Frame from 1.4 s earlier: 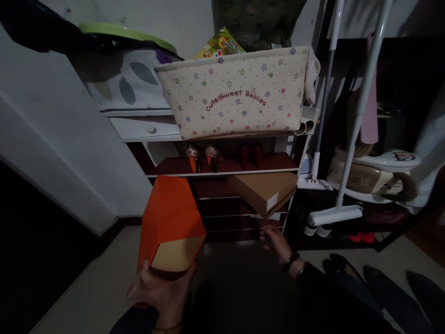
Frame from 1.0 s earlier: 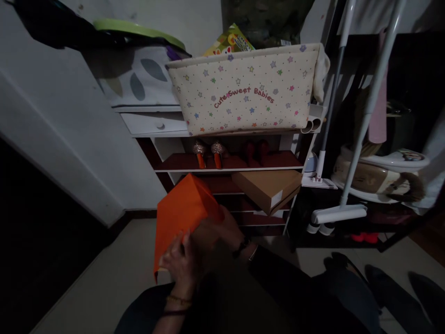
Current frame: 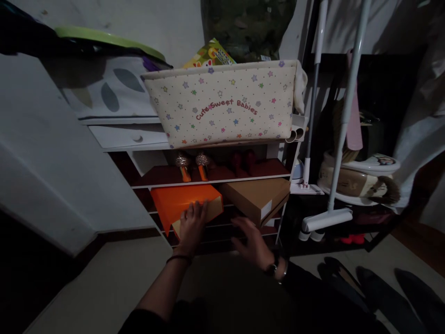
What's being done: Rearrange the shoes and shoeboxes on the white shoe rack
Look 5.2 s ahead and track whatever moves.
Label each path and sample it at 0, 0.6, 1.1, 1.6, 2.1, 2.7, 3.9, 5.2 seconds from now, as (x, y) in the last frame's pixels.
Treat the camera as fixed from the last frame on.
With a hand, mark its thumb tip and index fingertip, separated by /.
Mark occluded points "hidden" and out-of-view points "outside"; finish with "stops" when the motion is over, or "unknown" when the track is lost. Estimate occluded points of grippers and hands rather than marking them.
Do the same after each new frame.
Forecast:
orange shoebox: (186, 206) (187, 203) (177, 205) stops
brown UGG shoebox: (257, 199) (257, 195) (255, 196) (254, 196) (255, 187) stops
glittery high-heeled shoe: (183, 166) (183, 166) (183, 166) (183, 166) (183, 166) (183, 166) hidden (159, 173)
glittery high-heeled shoe: (202, 165) (202, 165) (202, 165) (202, 165) (202, 165) (202, 165) (192, 162) (195, 172)
dark red high-heeled shoe: (252, 162) (252, 162) (252, 162) (252, 162) (252, 162) (270, 162) stops
left hand: (201, 217)/(205, 201) (197, 212)/(202, 197) (189, 218)/(192, 201) (200, 215)/(195, 201) (217, 211)/(215, 199) (241, 167)/(234, 151) unknown
right hand: (232, 238)/(229, 220) (260, 219)/(262, 199) (262, 219)/(263, 199) (261, 219)/(263, 200) (248, 159)/(255, 150) (271, 163)/(273, 158) (191, 171)/(192, 156) (214, 178)/(206, 168)

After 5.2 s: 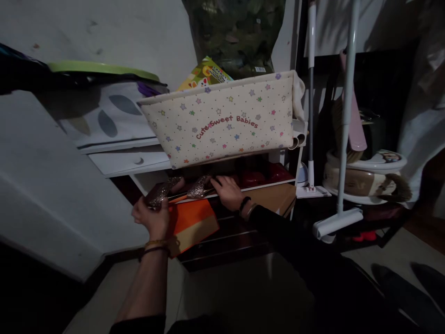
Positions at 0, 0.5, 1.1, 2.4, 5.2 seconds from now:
brown UGG shoebox: (270, 199) (270, 199) (270, 199) (270, 199) (271, 228)
left hand: (166, 199)/(147, 198) (215, 229)/(211, 224) (252, 254)/(252, 246) (214, 217)/(233, 249) (239, 235)/(249, 235)
right hand: (219, 192)/(210, 182) (289, 205)/(284, 199) (285, 216)/(282, 216) (288, 201)/(283, 237) (282, 266)/(266, 261)

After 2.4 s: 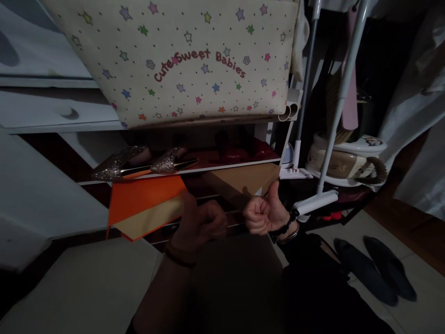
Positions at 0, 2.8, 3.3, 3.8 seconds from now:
brown UGG shoebox: (245, 185) (251, 208) (267, 233) (249, 227)
left hand: (180, 193)/(204, 231) (215, 216)/(226, 216) (204, 211)/(212, 206) (219, 213)/(207, 200)
right hand: (274, 178)/(264, 217) (259, 246)/(244, 242) (289, 271)/(315, 232) (281, 249)/(275, 239)

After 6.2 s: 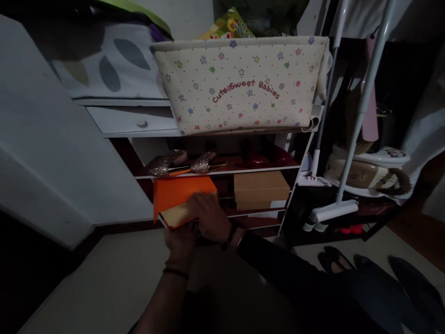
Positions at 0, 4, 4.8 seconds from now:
orange shoebox: (182, 199) (203, 190) (203, 190)
glittery high-heeled shoe: (204, 162) (204, 162) (208, 150)
left hand: (172, 223)/(182, 214) (157, 190)/(150, 192) (164, 169)/(162, 171)

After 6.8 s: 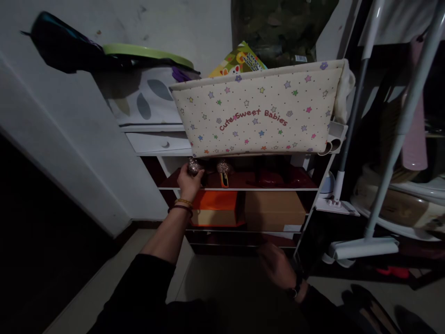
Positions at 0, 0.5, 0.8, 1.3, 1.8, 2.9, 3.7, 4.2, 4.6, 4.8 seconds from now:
glittery high-heeled shoe: (194, 168) (202, 170) stops
dark red high-heeled shoe: (268, 176) (268, 176) (268, 176) (268, 176) (271, 177) (249, 168) (251, 168) (254, 172) stops
dark red high-heeled shoe: (297, 176) (297, 176) (297, 176) (297, 176) (298, 176) (269, 169) (269, 168) (271, 172) stops
left hand: (202, 170)/(191, 164) (210, 172)/(198, 162) (210, 174)/(197, 162) (252, 181)/(251, 169) (263, 185)/(268, 177) (252, 172)/(247, 160) (253, 176)/(245, 162) (252, 183)/(243, 166) (227, 194)/(223, 187) (227, 208)/(227, 205)
right hand: (262, 256)/(256, 254) (262, 256)/(256, 257) (264, 255)/(257, 255) (288, 223)/(281, 219) (293, 184)/(300, 176) (267, 177)/(273, 161) (265, 181)/(274, 165) (265, 184)/(275, 165) (278, 199)/(281, 184) (289, 206)/(286, 199)

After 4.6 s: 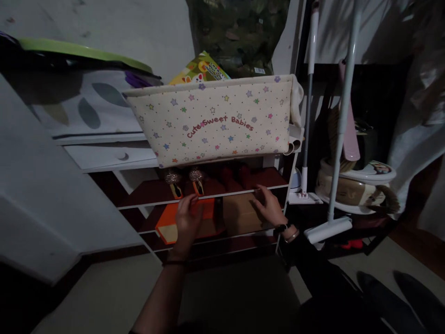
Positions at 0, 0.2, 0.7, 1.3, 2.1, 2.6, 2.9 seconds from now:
left hand: (203, 204)/(198, 198) (205, 219)/(204, 216) (222, 224)/(221, 219) (227, 230)/(216, 201) (221, 269)/(217, 223) (225, 261)/(214, 212) (233, 232)/(230, 235)
right hand: (255, 201)/(255, 186) (265, 206)/(261, 200) (265, 211)/(260, 206) (250, 226)/(250, 201) (268, 251)/(267, 198) (265, 246)/(265, 197) (262, 218)/(264, 223)

